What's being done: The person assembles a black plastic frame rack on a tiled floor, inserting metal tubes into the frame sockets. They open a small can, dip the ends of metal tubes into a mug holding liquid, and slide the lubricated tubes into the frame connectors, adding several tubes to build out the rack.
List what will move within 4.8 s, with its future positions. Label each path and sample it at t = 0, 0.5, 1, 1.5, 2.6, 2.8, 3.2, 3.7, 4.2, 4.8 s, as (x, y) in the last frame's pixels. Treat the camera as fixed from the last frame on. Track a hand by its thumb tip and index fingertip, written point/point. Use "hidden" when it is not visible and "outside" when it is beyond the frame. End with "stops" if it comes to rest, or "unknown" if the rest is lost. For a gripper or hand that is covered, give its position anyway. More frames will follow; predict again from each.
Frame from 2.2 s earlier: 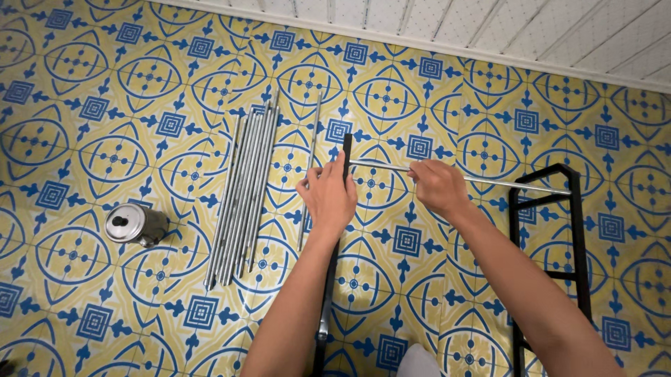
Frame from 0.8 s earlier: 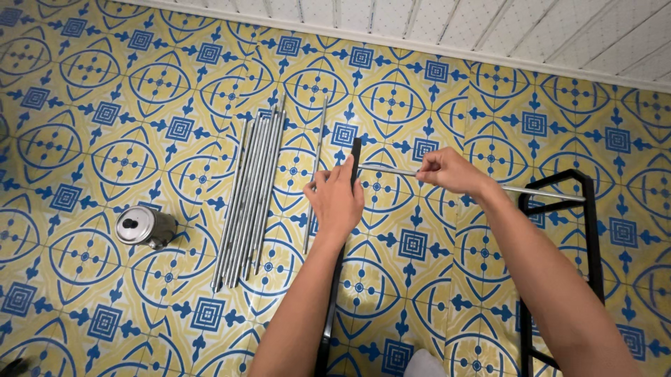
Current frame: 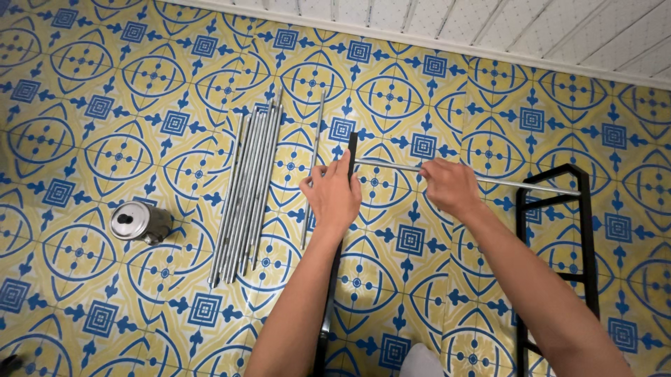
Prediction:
black plastic ladder-shaped frame: (334, 266) (341, 266) (328, 265) (316, 250) (372, 175) (365, 176) (347, 172) (313, 173) stops
black plastic ladder-shaped frame: (557, 286) (577, 294) (555, 287) (544, 282) (554, 288) stops
silver metal tube: (468, 177) (491, 178) (458, 182) (445, 188) (451, 192) stops
silver metal tube: (313, 168) (313, 168) (313, 168) (313, 168) (313, 168) (313, 168) (285, 171) hidden hidden hidden
left hand: (355, 178)/(347, 152) (351, 176)/(341, 155) (329, 186)/(319, 171) (308, 168)/(299, 152) (303, 199)/(295, 189) (310, 208)/(297, 203) (283, 206)/(276, 204) (265, 207)/(261, 201) (271, 208)/(262, 205) (315, 219)/(322, 204)
right hand: (426, 172)/(425, 174) (447, 163)/(446, 172) (414, 178)/(415, 178) (416, 198)/(406, 181) (406, 172)/(408, 182) (397, 170)/(402, 179) (377, 168)/(381, 178) (342, 173)/(354, 167) (342, 177)/(354, 174) (413, 188)/(412, 185)

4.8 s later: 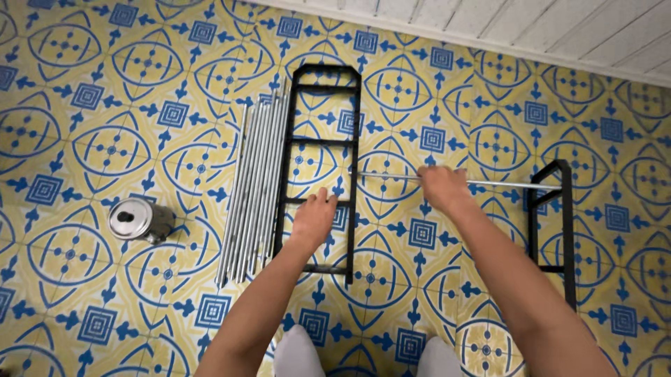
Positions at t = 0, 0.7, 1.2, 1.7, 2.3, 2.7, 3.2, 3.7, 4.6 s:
black plastic ladder-shaped frame: (551, 274) (530, 263) (485, 272) (451, 277) (455, 275) (461, 276) (473, 275) (477, 268) (475, 215)
silver metal tube: (458, 181) (428, 176) (347, 181) (312, 209) (313, 209) (315, 221) (311, 218) (320, 211) (324, 180)
left hand: (324, 215)/(331, 199) (373, 194)/(376, 169) (345, 189)/(340, 176) (376, 194)/(370, 187) (384, 191)/(371, 189) (383, 196)/(371, 194) (385, 192)/(371, 191) (364, 189)/(360, 196) (342, 165)/(343, 153)
right hand: (424, 183)/(422, 179) (408, 181)/(399, 177) (450, 177)/(458, 148) (424, 189)/(427, 166) (419, 184)/(423, 162) (416, 189)/(420, 167) (422, 182)/(424, 161) (440, 173)/(442, 155) (393, 168)/(378, 150)

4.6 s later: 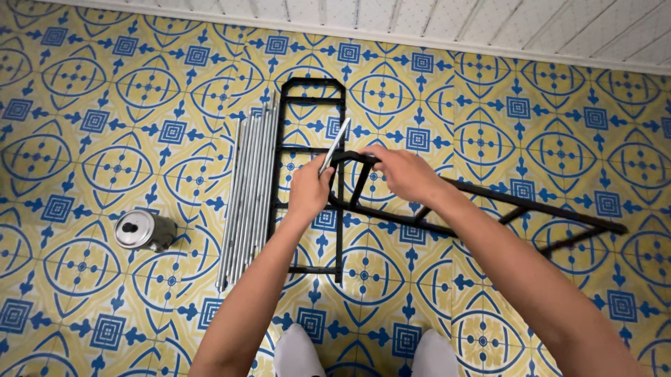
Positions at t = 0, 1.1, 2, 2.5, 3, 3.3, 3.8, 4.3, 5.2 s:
black plastic ladder-shaped frame: (467, 212) (407, 192) (386, 185) (386, 185) (386, 185) (386, 185) (386, 185) (386, 182) (397, 184)
silver metal tube: (317, 184) (276, 191) (279, 215) (277, 191) hidden hidden hidden hidden hidden
left hand: (330, 169)/(331, 156) (291, 172)/(284, 172) (276, 173)/(271, 163) (268, 207)/(262, 197) (233, 204)/(228, 197) (238, 204)/(232, 194) (287, 209)/(282, 196) (308, 218)/(304, 198) (290, 215)/(281, 185)
right hand: (380, 168)/(364, 152) (375, 196)/(388, 180) (283, 230)/(287, 224) (273, 191)/(274, 193) (268, 212)/(269, 184) (267, 209)/(269, 182) (348, 204)/(352, 182) (370, 223)/(364, 203) (363, 220)/(349, 203)

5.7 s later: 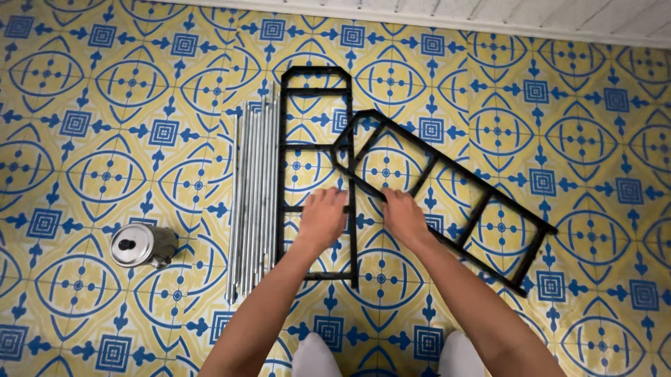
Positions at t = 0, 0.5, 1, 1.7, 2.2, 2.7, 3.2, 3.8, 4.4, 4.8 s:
black plastic ladder-shaped frame: (317, 176) (317, 176) (317, 176) (317, 176) (317, 176) (317, 176) (332, 172) (397, 175) (403, 182) (406, 180)
black plastic ladder-shaped frame: (442, 199) (455, 207) (499, 201) (558, 185) (581, 181) (606, 187) (588, 192) stops
left hand: (341, 218)/(344, 191) (366, 198)/(367, 192) (413, 174)/(415, 169) (504, 215)/(508, 184) (515, 218)/(525, 185) (470, 200)/(470, 170) (356, 210)/(361, 194) (440, 200)/(448, 192) (397, 198)/(390, 170) (402, 220)/(401, 184)
right hand: (384, 205)/(384, 191) (409, 230)/(407, 206) (512, 251)/(495, 235) (529, 227)/(529, 219) (546, 225)/(540, 217) (549, 221)/(543, 206) (471, 210)/(463, 197) (463, 225)/(459, 214) (465, 214)/(462, 192) (493, 205)/(491, 191)

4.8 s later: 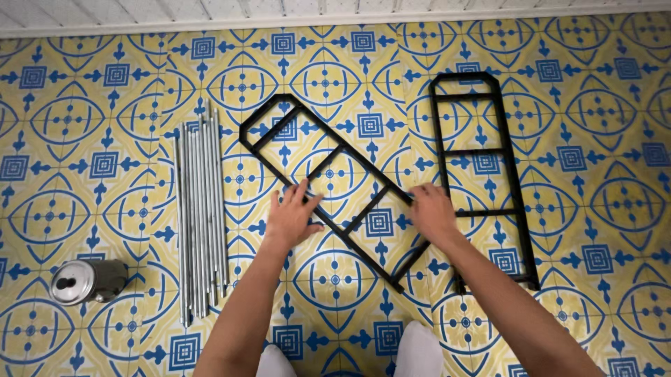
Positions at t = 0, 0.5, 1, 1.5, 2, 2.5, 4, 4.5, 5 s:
black plastic ladder-shaped frame: (339, 188) (343, 172) (347, 168) (352, 171) (355, 178) (355, 180) (346, 193) stops
black plastic ladder-shaped frame: (479, 181) (479, 181) (501, 177) (504, 184) (504, 187) (506, 185) (468, 200) stops
left hand: (324, 231)/(320, 195) (336, 212)/(330, 197) (347, 208)/(342, 194) (365, 211)/(359, 199) (371, 217)/(364, 201) (329, 224)/(323, 201) (182, 216)/(171, 198) (177, 237)/(167, 226) (175, 217)/(166, 200)
right hand: (414, 204)/(412, 191) (435, 195)/(443, 183) (464, 205)/(459, 182) (468, 206)/(465, 175) (406, 218)/(405, 190) (460, 194)/(475, 177) (241, 199)/(230, 182) (221, 240)/(218, 208) (217, 248)/(212, 215)

